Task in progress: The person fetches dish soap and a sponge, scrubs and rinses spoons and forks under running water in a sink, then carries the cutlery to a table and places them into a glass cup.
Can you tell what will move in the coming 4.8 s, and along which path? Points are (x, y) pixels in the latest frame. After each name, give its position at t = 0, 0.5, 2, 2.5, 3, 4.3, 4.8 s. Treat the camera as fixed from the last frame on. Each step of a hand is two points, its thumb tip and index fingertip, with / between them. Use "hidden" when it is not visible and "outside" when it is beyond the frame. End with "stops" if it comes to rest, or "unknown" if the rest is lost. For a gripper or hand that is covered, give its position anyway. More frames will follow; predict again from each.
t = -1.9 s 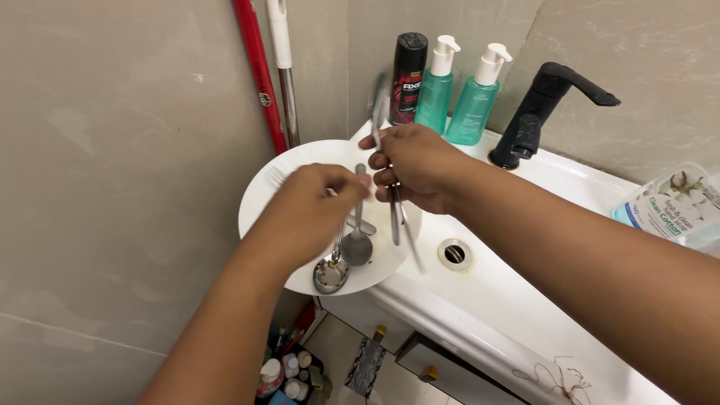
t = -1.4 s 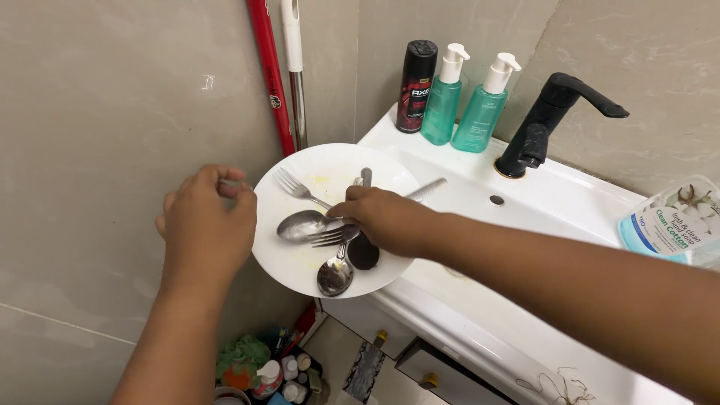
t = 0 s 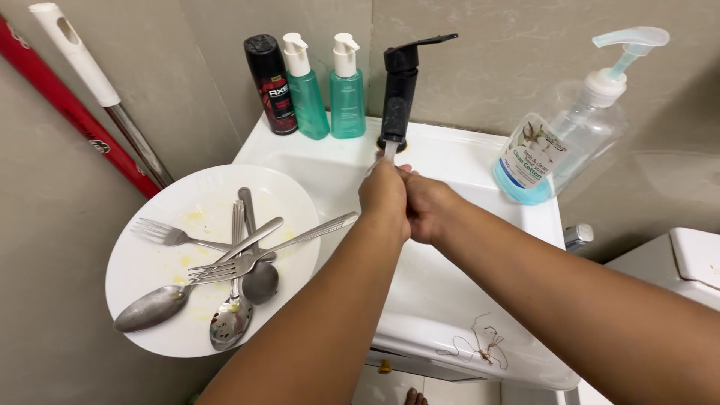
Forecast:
left hand: (390, 156)/(405, 164) (392, 171)/(372, 141) (398, 171)/(403, 177) (413, 205)/(407, 197) (413, 193)/(406, 176) (266, 340)/(244, 348) outside
right hand: (391, 167)/(385, 175) (391, 175)/(381, 178) (399, 176)/(387, 175) (449, 16)/(442, 17) (436, 73)/(440, 44) (317, 235)/(338, 223) outside

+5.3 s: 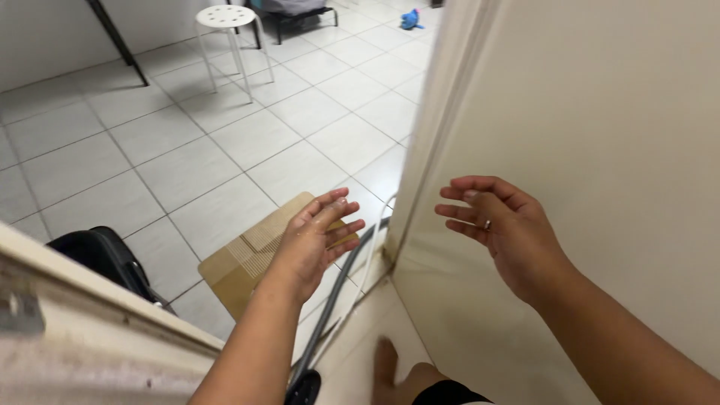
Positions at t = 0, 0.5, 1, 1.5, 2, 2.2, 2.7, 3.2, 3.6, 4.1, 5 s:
white plastic tray: hidden (101, 255) (101, 255) (101, 255) (101, 255) (2, 193) outside outside outside (94, 366) hidden
yellow dish soap bottle with red cap: hidden (87, 330) (87, 330) (87, 330) (87, 330) (45, 298) (29, 300) outside (74, 374) outside hidden
green sponge: hidden (101, 249) (101, 249) (101, 249) (101, 249) (101, 249) outside outside outside (67, 375) hidden
left hand: (341, 206)/(345, 197) (306, 173)/(299, 172) (228, 134)/(217, 134) (173, 257)/(187, 260) (87, 232)/(94, 258) (8, 217)/(1, 254) outside outside outside/(11, 351) (119, 361)/(189, 375) unknown
right hand: (474, 200)/(457, 193) (366, 149)/(377, 153) (279, 103)/(284, 108) (162, 66)/(163, 79) (93, 162)/(94, 172) (69, 192)/(62, 199) (58, 223)/(66, 222) outside outside (79, 402)/outside unknown

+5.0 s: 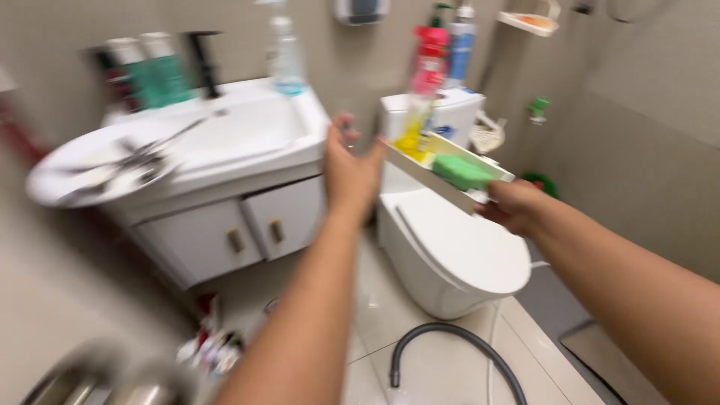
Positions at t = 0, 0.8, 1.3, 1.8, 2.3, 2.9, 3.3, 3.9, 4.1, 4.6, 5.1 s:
bunch of metal spoons and forks: (126, 161) (126, 161) (126, 161) (126, 161) (126, 161) (126, 161) (131, 138) (146, 145) (143, 146) (144, 153) (142, 158)
white plastic tray: (444, 174) (389, 88) (367, 69) (350, 10) stops
yellow dish soap bottle with red cap: (419, 113) (353, 31) (328, 17) outside stops
green sponge: (461, 172) (377, 46) (354, 10) outside stops
left hand: (386, 137)/(350, 114) (352, 77)/(343, 70) (343, 66)/(329, 66) (327, 41)/(318, 43) (166, 32)/(163, 38) (54, 169)/(22, 175) (158, 168)/(60, 169) (151, 187)/(107, 172) (148, 186)/(109, 170) (179, 176)/(116, 173) (115, 187)/(106, 179)
right hand: (488, 189)/(486, 192) (441, 109)/(440, 117) (414, 85)/(420, 88) (363, 53)/(365, 32) (352, 15)/outside (178, 114)/(164, 106) (174, 130)/(167, 129) (173, 139)/(139, 143) (172, 146)/(141, 151) (164, 163)/(155, 154) (170, 163)/(158, 158)

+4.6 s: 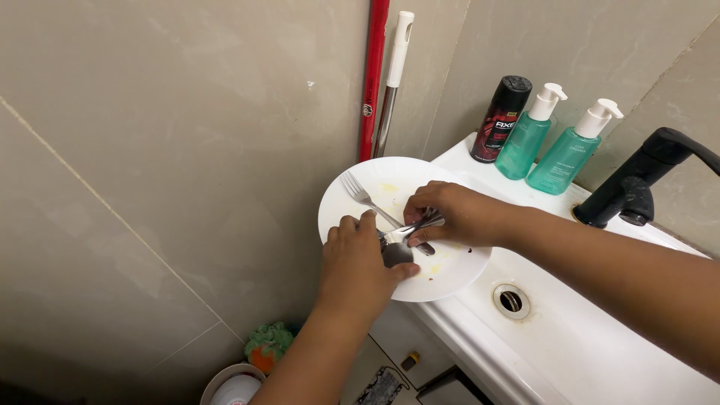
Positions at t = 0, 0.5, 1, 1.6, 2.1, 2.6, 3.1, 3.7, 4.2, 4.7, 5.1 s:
bunch of metal spoons and forks: (407, 233) (407, 227) (425, 175) (438, 178) (512, 191) (645, 282) (619, 263) (545, 273) (544, 283) (537, 279) (541, 275)
black faucet lever: (692, 147) (692, 147) (692, 147) (692, 147) (692, 147) (692, 147) (678, 89) (636, 109) stops
left hand: (417, 278)/(370, 221) (360, 239)/(359, 222) (344, 203)/(313, 188) (322, 192)/(309, 189) (425, 164)/(427, 161) (601, 161)/(571, 79) (624, 116)/(604, 55) (508, 210)/(507, 220) (544, 237)/(484, 227) (524, 221)/(514, 238) (499, 226)/(506, 234)
right hand: (414, 247)/(414, 226) (419, 249)/(412, 229) (418, 194)/(428, 205) (413, 203)/(422, 213) (465, 187)/(472, 217) (563, 278)/(563, 288) (535, 251)/(537, 259) (495, 253)/(497, 267) (491, 251)/(490, 264) (505, 248)/(497, 278) (508, 252)/(509, 272)

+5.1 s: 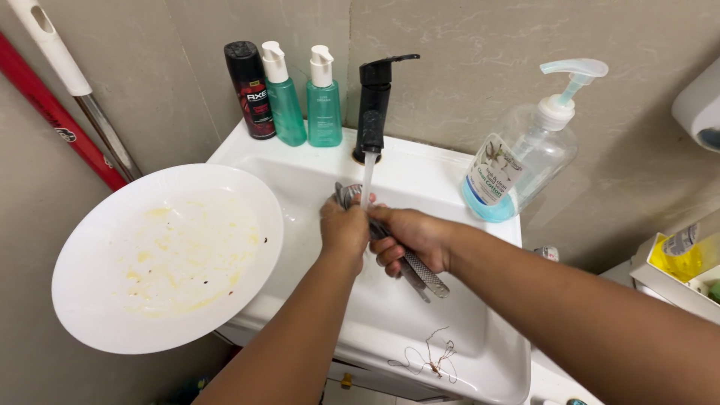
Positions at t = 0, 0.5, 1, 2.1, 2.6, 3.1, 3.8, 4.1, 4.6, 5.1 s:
bunch of metal spoons and forks: (386, 239) (387, 248) (385, 247) (388, 243) (387, 235) (387, 235) (401, 244) (398, 247) (401, 245) (411, 242)
left hand: (357, 193)/(367, 197) (363, 196)/(377, 215) (355, 191)/(369, 206) (358, 179)/(379, 206) (349, 162)/(374, 192) (340, 183)/(360, 191) (390, 178)/(374, 196) (352, 188)/(366, 196) (359, 180)/(368, 188) (375, 210)/(360, 186)
right hand: (373, 213)/(378, 233) (371, 221)/(372, 236) (378, 215)/(376, 238) (358, 201)/(365, 236) (363, 206)/(371, 221) (359, 194)/(372, 225) (378, 218)/(385, 227) (372, 205)/(392, 242) (378, 201)/(392, 239) (391, 224)/(393, 240)

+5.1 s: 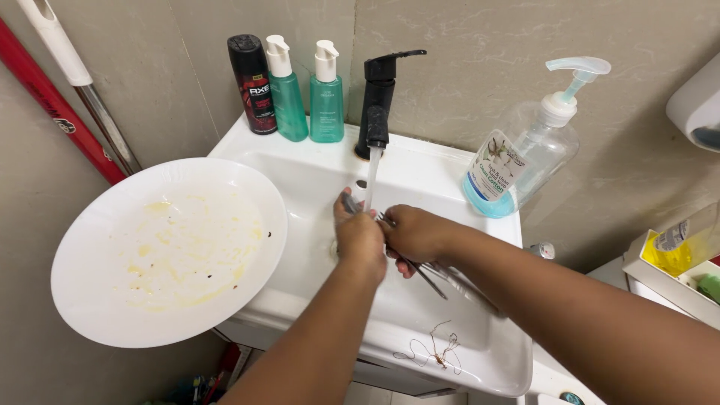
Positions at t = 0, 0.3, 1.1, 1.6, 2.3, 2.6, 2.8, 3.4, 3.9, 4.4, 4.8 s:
bunch of metal spoons and forks: (399, 245) (408, 248) (397, 245) (401, 246) (368, 239) (359, 228) (376, 236) (397, 234) (382, 226) (384, 233) (380, 227)
black faucet lever: (396, 56) (396, 56) (396, 56) (396, 56) (396, 56) (396, 56) (396, 56) (396, 56) (396, 56) (396, 56) (410, 52)
left hand: (363, 213)/(348, 189) (361, 204)/(338, 192) (343, 212)/(343, 203) (351, 208)/(353, 204) (359, 217)/(381, 218) (361, 221)/(373, 222) (382, 222)/(400, 227) (432, 241)/(426, 242) (396, 227)/(377, 217) (381, 216)/(393, 217) (379, 204)/(391, 214)
right hand: (379, 227)/(381, 243) (376, 228)/(380, 240) (369, 227)/(372, 233) (368, 210)/(371, 216) (362, 204)/(355, 221) (396, 166)/(399, 186) (367, 217)/(372, 243) (356, 227)/(374, 217) (368, 217)/(369, 224) (446, 29)/(434, 71) (421, 70)/(417, 97)

